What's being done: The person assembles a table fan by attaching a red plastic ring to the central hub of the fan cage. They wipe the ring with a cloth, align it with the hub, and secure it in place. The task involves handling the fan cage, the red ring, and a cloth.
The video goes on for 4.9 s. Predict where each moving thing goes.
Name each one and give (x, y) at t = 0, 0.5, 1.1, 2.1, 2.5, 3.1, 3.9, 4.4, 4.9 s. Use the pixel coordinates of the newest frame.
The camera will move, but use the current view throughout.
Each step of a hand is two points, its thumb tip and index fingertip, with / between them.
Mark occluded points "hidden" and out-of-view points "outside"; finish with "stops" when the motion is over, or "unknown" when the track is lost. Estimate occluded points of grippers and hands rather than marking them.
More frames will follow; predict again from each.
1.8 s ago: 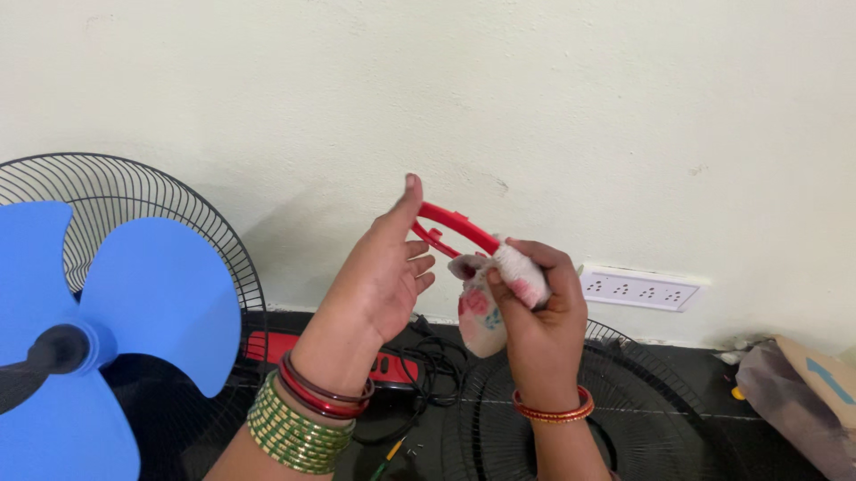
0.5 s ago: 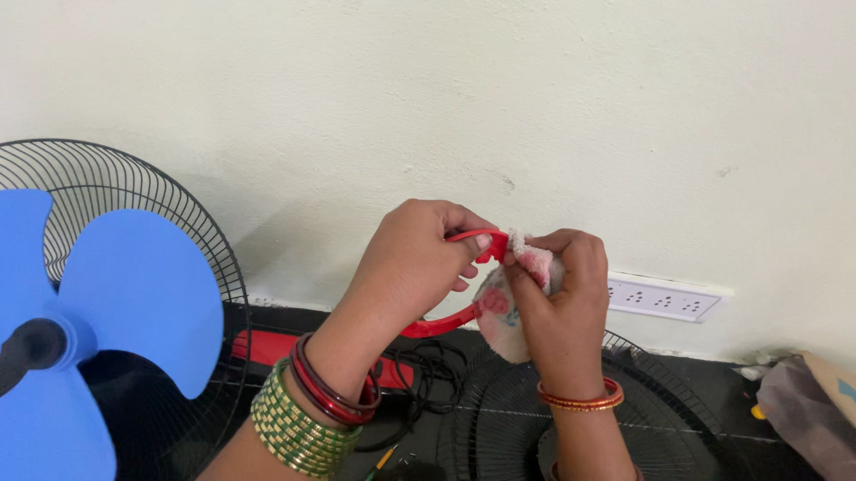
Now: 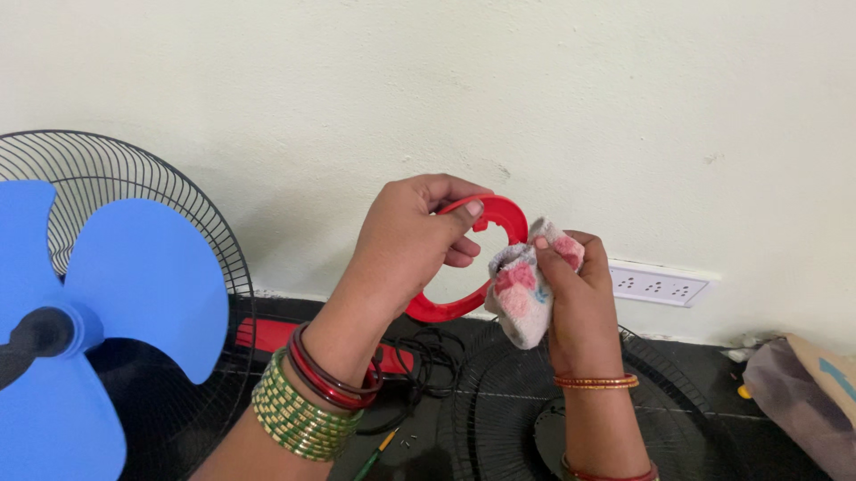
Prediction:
red plastic ring: (464, 258) (457, 230) (452, 249) (384, 207) (369, 228) (308, 290) (276, 321) (329, 311) (383, 279)
white floral cloth: (530, 281) (572, 272) (508, 295) (487, 277) (418, 331) (335, 398) (301, 430) stops
left hand: (478, 204)/(489, 200) (436, 169)/(451, 164) (423, 199)/(439, 194) (354, 161)/(359, 179) (345, 186)/(349, 199) (285, 256)/(292, 261) (258, 287)/(269, 294) (303, 275)/(313, 281) (362, 240)/(370, 254)
right hand: (542, 240)/(548, 235) (610, 242)/(620, 239) (505, 251)/(511, 234) (510, 236)/(508, 226) (420, 314)/(435, 278) (319, 379)/(346, 354) (316, 390)/(331, 364) (373, 358)/(377, 346) (453, 317)/(456, 309)

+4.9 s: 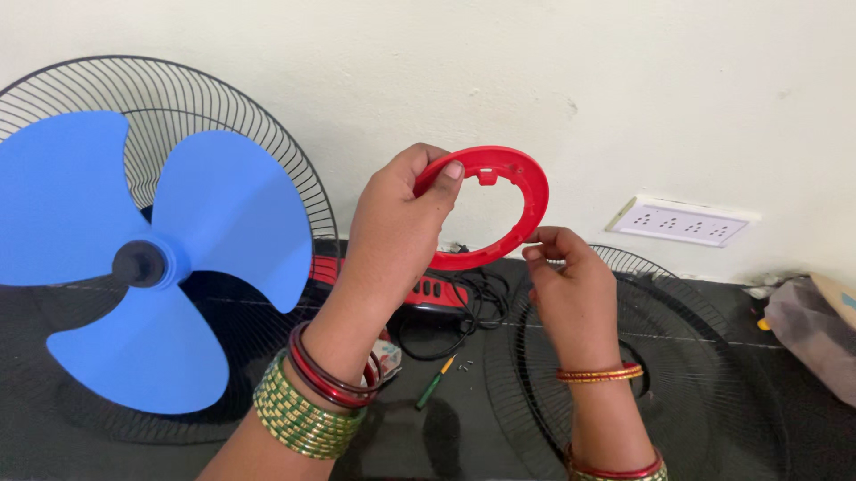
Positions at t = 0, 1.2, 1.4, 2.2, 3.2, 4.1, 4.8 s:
red plastic ring: (477, 208) (633, 231) (636, 253) (606, 303) (580, 322) (571, 328) (591, 301)
black round logo cap: (629, 370) (629, 370) (629, 370) (629, 370) (596, 357) (583, 371) (617, 347)
left hand: (458, 166)/(461, 182) (640, 189)/(618, 200) (645, 215)/(628, 220) (619, 280)/(603, 281) (594, 299)/(582, 294) (589, 307)/(577, 306) (588, 277)/(588, 281)
right hand: (531, 250)/(531, 243) (660, 251)/(660, 250) (662, 271)/(665, 261) (625, 327)/(625, 315) (593, 367)/(600, 328) (591, 367)/(595, 335) (628, 327)/(628, 322)

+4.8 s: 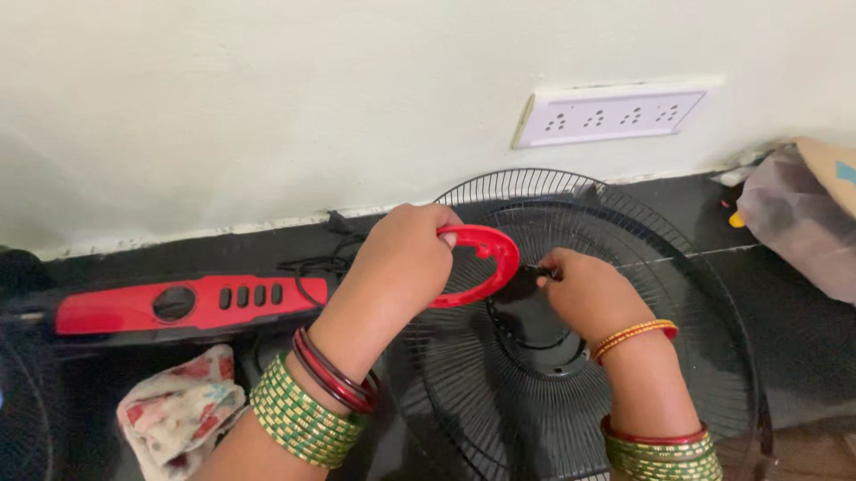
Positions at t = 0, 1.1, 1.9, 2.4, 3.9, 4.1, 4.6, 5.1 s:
red plastic ring: (463, 266) (340, 238) (254, 148) (387, 129) (453, 166) (428, 161) (393, 212) (401, 262)
black round logo cap: (532, 307) (513, 139) (199, 70) (363, 58) (413, 147) (401, 137) (442, 174) (418, 254)
left hand: (450, 233)/(458, 237) (343, 206)/(344, 215) (138, 67)/(198, 18) (277, 49)/(325, 9) (377, 50)/(408, 86) (339, 72)/(389, 80) (309, 82)/(358, 92) (361, 71)/(389, 159)
right hand: (542, 279)/(546, 270) (562, 123)/(601, 128) (429, 20)/outside outside (479, 71)/(487, 34) (473, 58)/(486, 30) (533, 63)/(489, 85) (478, 109)/(452, 131)

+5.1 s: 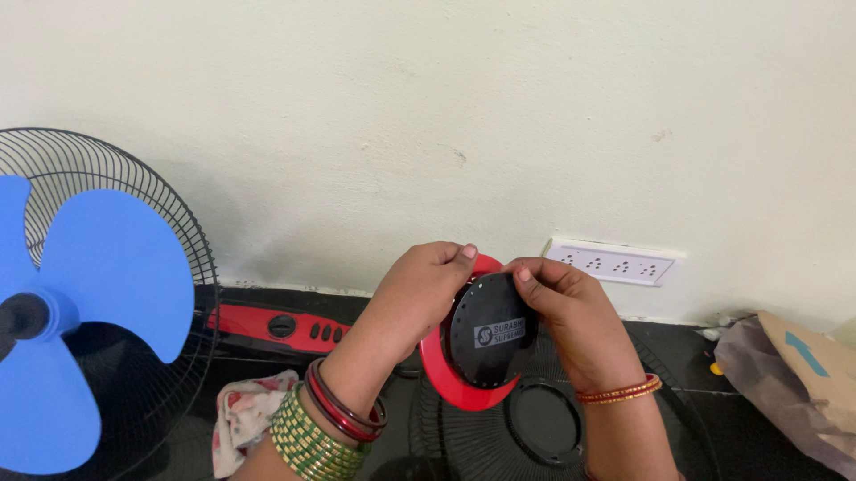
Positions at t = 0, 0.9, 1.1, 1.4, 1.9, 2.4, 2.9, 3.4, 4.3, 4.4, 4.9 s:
red plastic ring: (471, 334) (454, 343) (453, 330) (455, 320) (454, 304) (441, 253) (428, 238) (419, 235) (407, 249) (402, 253) (381, 256)
black round logo cap: (492, 330) (471, 340) (465, 331) (462, 323) (457, 311) (443, 257) (430, 243) (419, 243) (404, 258) (399, 260) (376, 266)
left hand: (475, 248)/(471, 282) (473, 251)/(466, 289) (461, 239)/(465, 280) (445, 233)/(465, 266) (453, 247)/(465, 253) (414, 200)/(431, 199) (401, 185)/(387, 192) (407, 193)/(403, 177) (391, 209)/(394, 201) (385, 212)/(388, 205) (359, 212)/(359, 217)
right hand: (520, 271)/(504, 275) (478, 280)/(467, 277) (474, 274)/(468, 273) (456, 271)/(486, 227) (450, 268)/(484, 246) (479, 226)/(490, 199) (449, 207)/(456, 174) (442, 209)/(451, 173) (432, 215)/(429, 196) (424, 220)/(423, 201) (399, 223)/(408, 206)

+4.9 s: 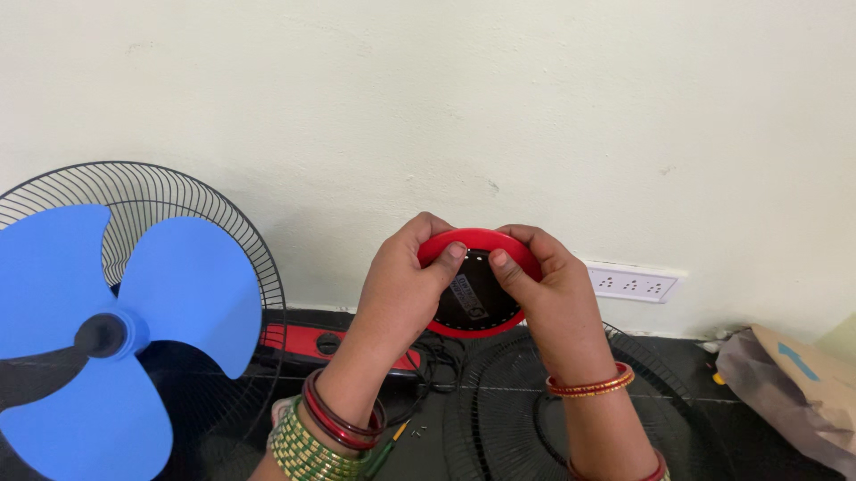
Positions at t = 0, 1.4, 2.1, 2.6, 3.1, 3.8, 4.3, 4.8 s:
red plastic ring: (477, 282) (500, 280) (582, 266) (615, 261) (623, 268) (626, 268) (642, 253) (571, 248)
black round logo cap: (473, 290) (497, 287) (581, 272) (609, 266) (619, 270) (626, 273) (642, 249) (574, 246)
left hand: (463, 244)/(459, 248) (486, 245)/(478, 234) (563, 233)/(549, 234) (616, 257)/(583, 208) (619, 263)/(577, 227) (609, 248)/(577, 232) (613, 219)/(598, 226) (556, 241)/(546, 221)
right hand: (495, 254)/(494, 238) (528, 268)/(534, 241) (620, 254)/(630, 225) (643, 259)/(648, 227) (619, 303)/(662, 233) (662, 284)/(661, 247) (664, 292)/(690, 293) (637, 310)/(621, 282)

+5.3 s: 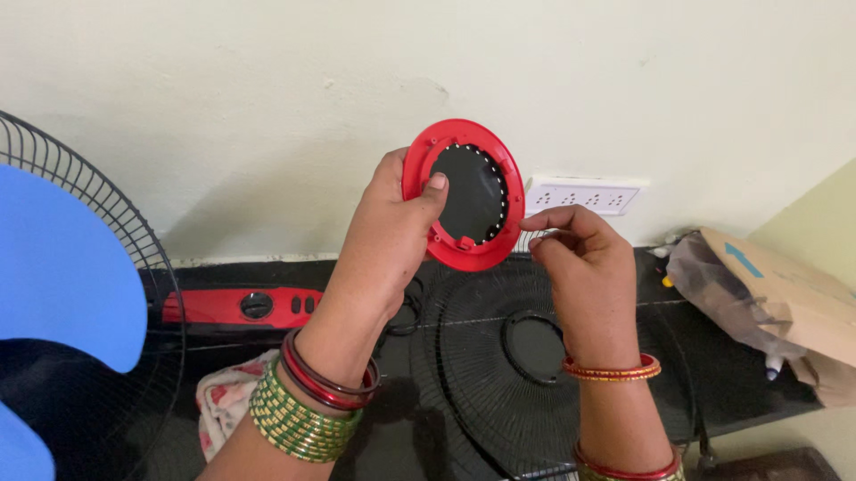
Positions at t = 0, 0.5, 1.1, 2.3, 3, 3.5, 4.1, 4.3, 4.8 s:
red plastic ring: (463, 195) (417, 233) (389, 283) (387, 302) (452, 345) (476, 351) (483, 348) stops
black round logo cap: (467, 195) (421, 234) (395, 285) (390, 301) (455, 346) (467, 346) (483, 347) stops
black wire front fan grille: (539, 349) (539, 349) (539, 349) (545, 348) (547, 344) (542, 348) (538, 350) (542, 356) (515, 368)
left hand: (444, 166)/(439, 149) (408, 213)/(398, 194) (385, 259)/(369, 240) (388, 277)/(374, 264) (445, 321)/(444, 312) (438, 282)/(448, 300) (454, 295)/(436, 311) (446, 291)/(436, 310) (422, 294)/(422, 298)
right hand: (538, 245)/(530, 226) (480, 267)/(475, 259) (437, 296)/(437, 291) (425, 329)/(427, 277) (453, 310)/(448, 276) (442, 313)/(438, 275) (489, 312)/(478, 282) (508, 311)/(498, 285) (522, 319)/(514, 314)

